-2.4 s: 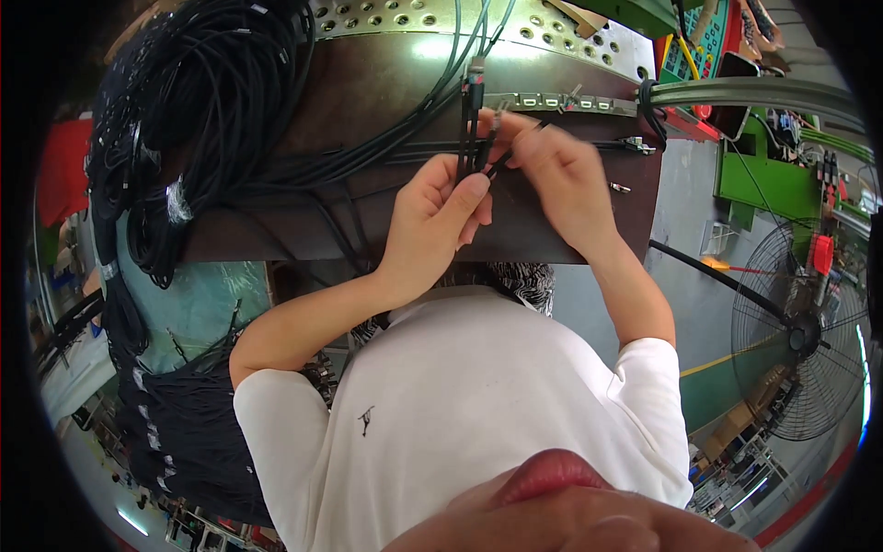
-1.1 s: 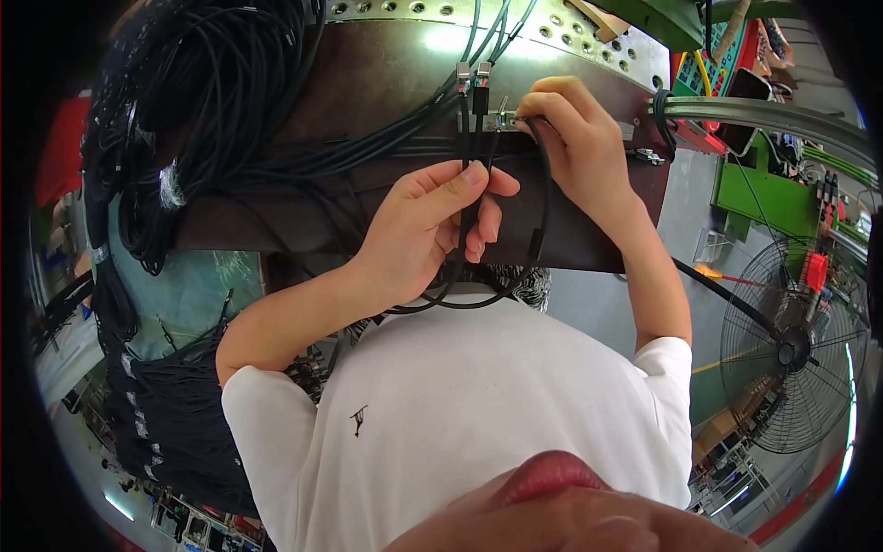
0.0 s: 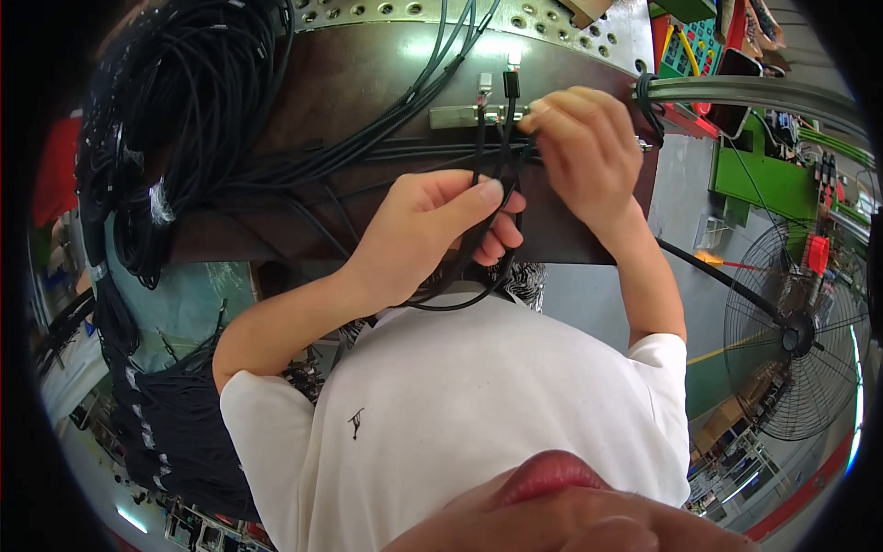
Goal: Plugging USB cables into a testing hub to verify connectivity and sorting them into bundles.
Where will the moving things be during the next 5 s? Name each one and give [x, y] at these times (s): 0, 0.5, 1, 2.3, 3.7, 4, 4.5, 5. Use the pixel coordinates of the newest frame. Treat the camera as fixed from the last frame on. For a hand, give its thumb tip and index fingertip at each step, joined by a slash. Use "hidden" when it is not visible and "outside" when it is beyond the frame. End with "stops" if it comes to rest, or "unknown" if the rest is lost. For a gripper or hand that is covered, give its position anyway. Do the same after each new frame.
slotted metal connector fixture bar: [497, 117] [497, 117] [497, 117] [497, 117] [497, 117] [497, 117] [497, 117] [517, 129]
slotted metal connector fixture bar: hidden hidden hidden hidden hidden hidden outside [470, 30]
bunch of black USB cables: [494, 186] [500, 181] [529, 178] [523, 198] [525, 230] stops
bunch of black USB cables: [403, 108] [403, 108] [403, 108] [403, 108] [448, 58] [479, 44] [431, 32] hidden
left hand: [495, 183]/[520, 201] [500, 197]/[516, 224] [515, 194]/[521, 222] [552, 172]/[535, 232] outside outside [442, 34]/[437, 79] [318, 97]/[351, 136]
right hand: [538, 124]/[535, 108] [527, 118]/[528, 110] [586, 107]/[550, 104] [566, 124]/[570, 112] [595, 74]/[581, 53] outside outside [537, 144]/[535, 112]

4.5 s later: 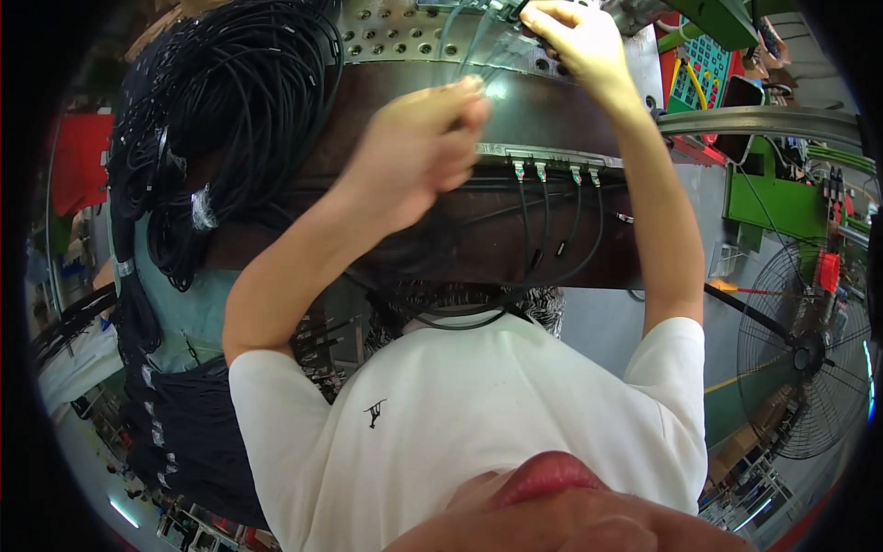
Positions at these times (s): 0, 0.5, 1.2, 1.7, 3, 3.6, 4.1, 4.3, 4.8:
slotted metal connector fixture bar: [494, 8] [497, 74] stops
bunch of black USB cables: [538, 269] [538, 269] [529, 249] [488, 121] [467, 134] stops
left hand: [473, 79]/[469, 120] [364, 131]/[390, 168] [521, 211]/[514, 226] [513, 27]/[541, 63] outside outside outside outside outside
right hand: [528, 17]/[525, 19] [556, 177]/[554, 148] [567, 177]/[555, 141] outside outside outside [560, 0]/outside outside outside

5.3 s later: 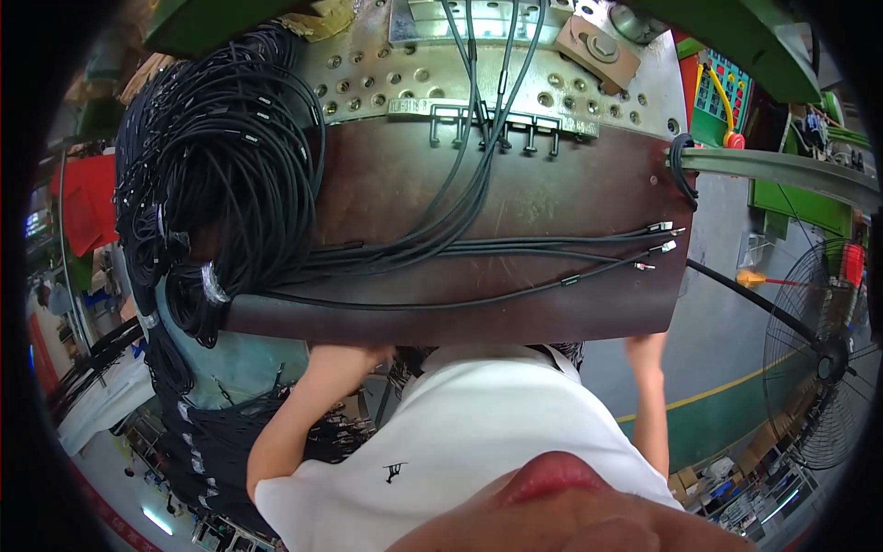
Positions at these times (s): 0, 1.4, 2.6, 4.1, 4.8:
single black USB cable: [499, 298] [574, 265] [484, 303] [536, 300] [529, 293]
yellow-handled cutting pliers: [716, 88] hidden hidden [606, 287] [588, 297]
left hand: [381, 342]/[378, 327] [549, 275]/[542, 268] [456, 315]/[456, 296] [534, 313]/[544, 253] [517, 315]/[536, 257]
right hand: [633, 304]/[647, 282] [684, 233]/[688, 222] [736, 95]/[746, 86] [610, 291]/[611, 260] [578, 315]/[587, 269]

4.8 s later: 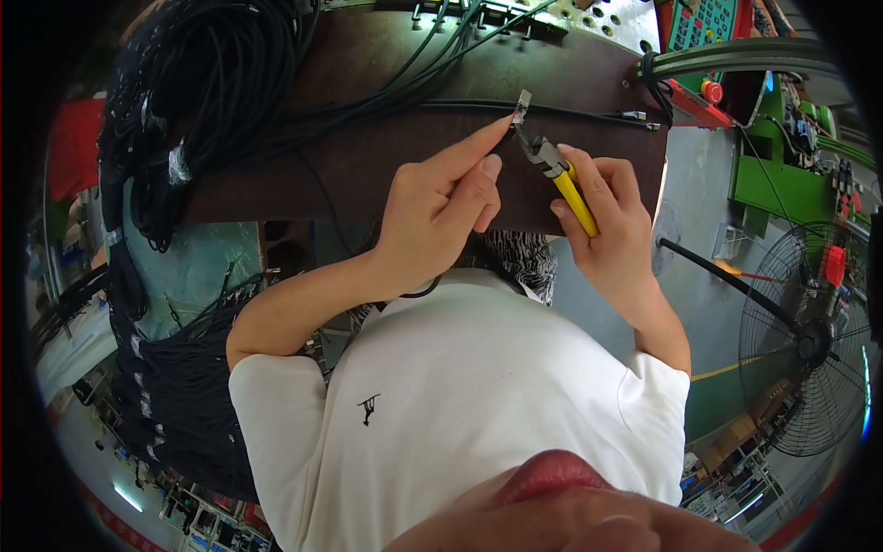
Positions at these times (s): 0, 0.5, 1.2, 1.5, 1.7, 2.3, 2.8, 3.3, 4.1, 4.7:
slotted metal connector fixture bar: [476, 11] [476, 11] [476, 11] [476, 11] [476, 11] [476, 11] [476, 11] [476, 11] [480, 16] [531, 69]
bunch of black USB cables: [483, 106] [483, 106] [483, 106] [483, 106] [483, 106] [483, 106] [483, 106] [483, 106] [446, 174] [471, 54]
single black USB cable: [499, 145] [414, 168] [555, 149] [549, 201] [455, 142] [405, 135] [495, 121] hidden hidden hidden
yellow-handled cutting pliers: [563, 182] [698, 170] [685, 31] stops
left hand: [486, 179]/[509, 118] [408, 70]/[441, 48] [556, 163]/[564, 144] [446, 242]/[469, 196] [323, 166]/[314, 153] [311, 149]/[307, 143] [304, 152]/[299, 147] [492, 122]/[489, 43] [571, 234]/[568, 215] [489, 57]/[494, 76]
right hand: [552, 208]/[562, 149] [660, 153]/[707, 114] [712, 150]/[718, 132] [693, 195]/[697, 180] [609, 146]/[606, 117] [433, 147]/[441, 140] [664, 142]/[668, 137] [529, 7]/outside [495, 53]/[506, 13] [545, 56]/[584, 62]

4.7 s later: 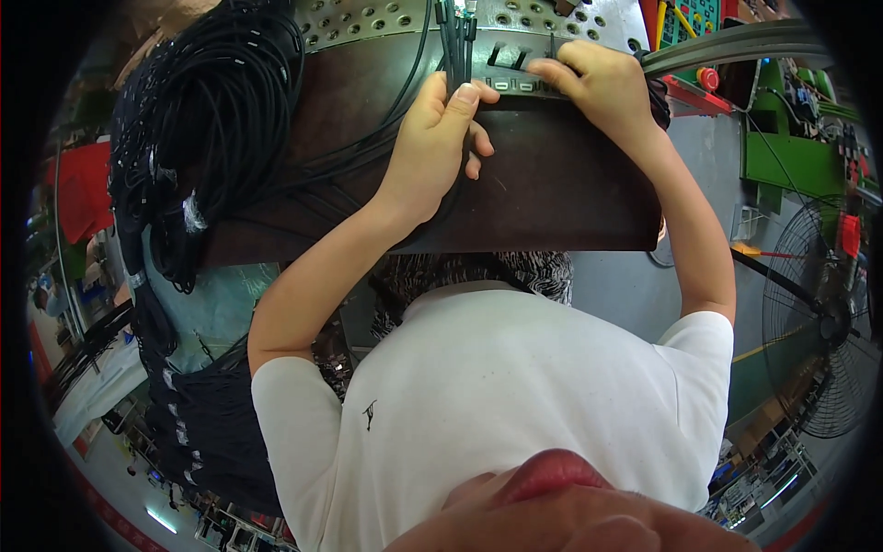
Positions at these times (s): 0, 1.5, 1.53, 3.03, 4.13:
slotted metal connector fixture bar: [517, 86] [500, 113] stops
bunch of black USB cables: [458, 76] [484, 163] [486, 164] [485, 176] [530, 172]
left hand: [472, 85]/[480, 102] [478, 167]/[499, 186] [470, 165]/[492, 181] [484, 197]/[511, 245] [531, 182]/[559, 211]
right hand: [529, 71]/[570, 69] [512, 138]/[497, 114] [519, 124]/[504, 105] [528, 113]/[524, 100] [571, 112]/[560, 97]

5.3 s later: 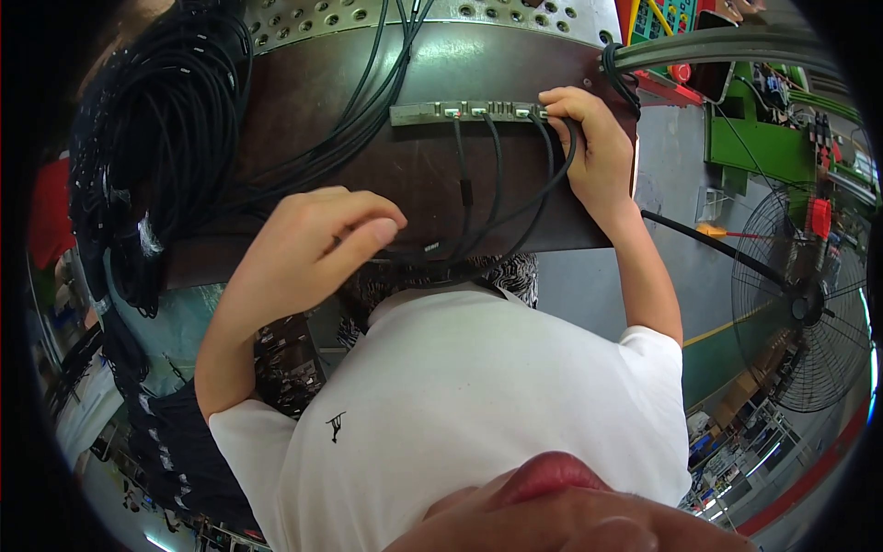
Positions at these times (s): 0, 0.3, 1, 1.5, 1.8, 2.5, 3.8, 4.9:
slotted metal connector fixture bar: hidden hidden hidden outside outside [401, 24] [441, 35] [441, 35]
bunch of black USB cables: [370, 110] [370, 110] [404, 41] [417, 42] [392, 69] hidden hidden hidden
bunch of black USB cables: [494, 221] [490, 214] [474, 225] stops
left hand: [385, 222]/[390, 218] [323, 21]/[348, 19] outside outside outside/[453, 9] unknown
right hand: [557, 118]/[556, 105] [563, 124]/[555, 111] outside outside outside [452, 35]/[457, 16] outside outside

